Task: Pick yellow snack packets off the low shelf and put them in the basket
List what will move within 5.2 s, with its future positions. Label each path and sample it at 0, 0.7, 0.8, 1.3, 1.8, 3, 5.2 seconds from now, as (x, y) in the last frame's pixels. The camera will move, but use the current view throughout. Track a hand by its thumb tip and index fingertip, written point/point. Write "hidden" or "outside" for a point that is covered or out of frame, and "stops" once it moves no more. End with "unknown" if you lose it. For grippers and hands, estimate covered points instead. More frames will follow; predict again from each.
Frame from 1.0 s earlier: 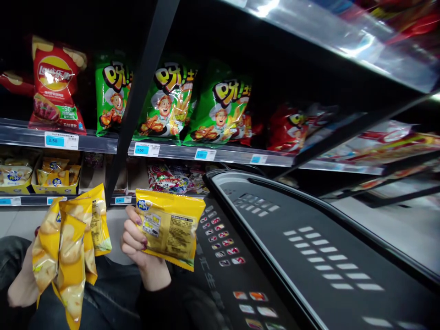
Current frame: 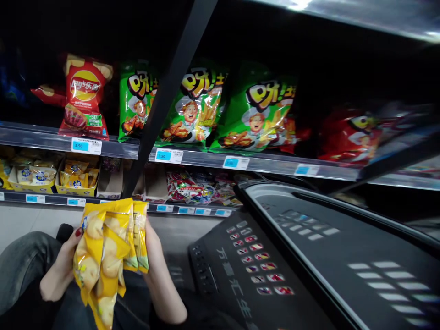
bunch of yellow snack packets: (109, 252) (106, 234) (106, 234) (104, 245) (105, 238) (107, 223) (98, 240)
left hand: (88, 232)/(90, 229) (80, 221)/(84, 218) (82, 221)/(88, 216) (91, 222)/(104, 220) (93, 222)/(99, 219) (96, 224)/(100, 219) (88, 223)/(88, 221)
right hand: (139, 215)/(123, 221) (127, 222)/(129, 211) (126, 223)/(128, 212) (126, 225)/(123, 215) (111, 238)/(116, 223) (106, 240)/(110, 215) (139, 226)/(137, 226)

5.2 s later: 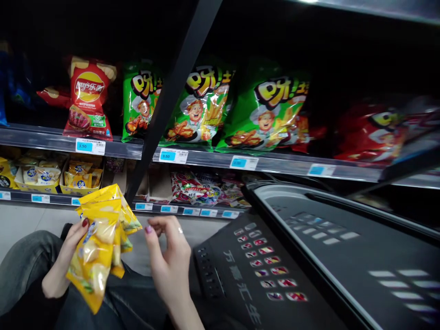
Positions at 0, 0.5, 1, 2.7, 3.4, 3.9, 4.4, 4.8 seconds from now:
bunch of yellow snack packets: (102, 240) (101, 218) (101, 218) (106, 239) (110, 239) (111, 233) (115, 237) (104, 225)
left hand: (91, 223)/(92, 221) (94, 221)/(97, 221) (96, 221)/(100, 216) unknown
right hand: (143, 226)/(140, 227) (83, 263)/(107, 227) (125, 244)/(126, 216) (151, 219)/(150, 219) (108, 252)/(116, 222) (113, 238)/(117, 219) (129, 239)/(121, 222) (147, 233)/(148, 211)

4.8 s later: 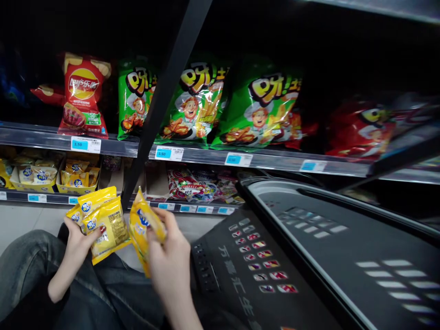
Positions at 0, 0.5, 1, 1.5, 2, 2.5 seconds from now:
bunch of yellow snack packets: (100, 223) (105, 226) (99, 212) (97, 212) (101, 225) hidden
yellow snack packet: hidden hidden (118, 243) (121, 231) (120, 226) (128, 225)
left hand: (102, 227)/(80, 218) (102, 227)/(89, 213) (100, 225)/(90, 210) (101, 227)/(91, 211) (102, 227)/(90, 215) unknown
right hand: (142, 230)/(143, 208) (116, 235)/(127, 211) (128, 220)/(139, 228) (138, 215)/(145, 225) (120, 229)/(117, 222) (131, 228)/(131, 209)

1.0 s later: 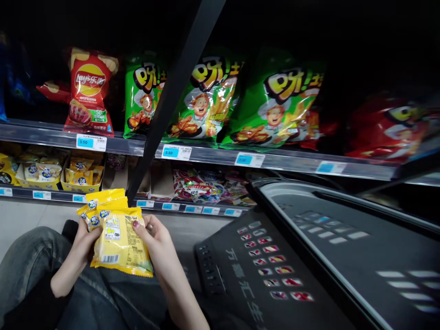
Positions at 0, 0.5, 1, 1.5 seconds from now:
bunch of yellow snack packets: (103, 211) (102, 211) (106, 223) hidden
yellow snack packet: (124, 243) (127, 231) (125, 225) (133, 225)
right hand: (134, 220)/(144, 228) (145, 215)/(151, 226) (126, 228)/(122, 221) (136, 228)/(136, 208)

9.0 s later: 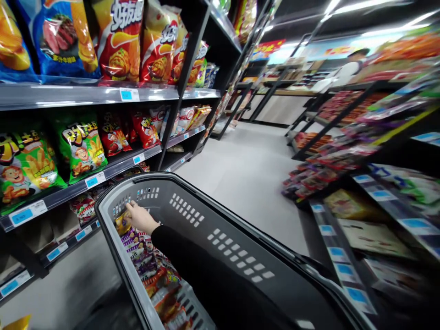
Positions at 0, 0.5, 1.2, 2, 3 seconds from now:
bunch of yellow snack packets: hidden (33, 307) outside outside outside
right hand: (125, 216)/(126, 208) (52, 278)/(65, 265) outside outside unknown

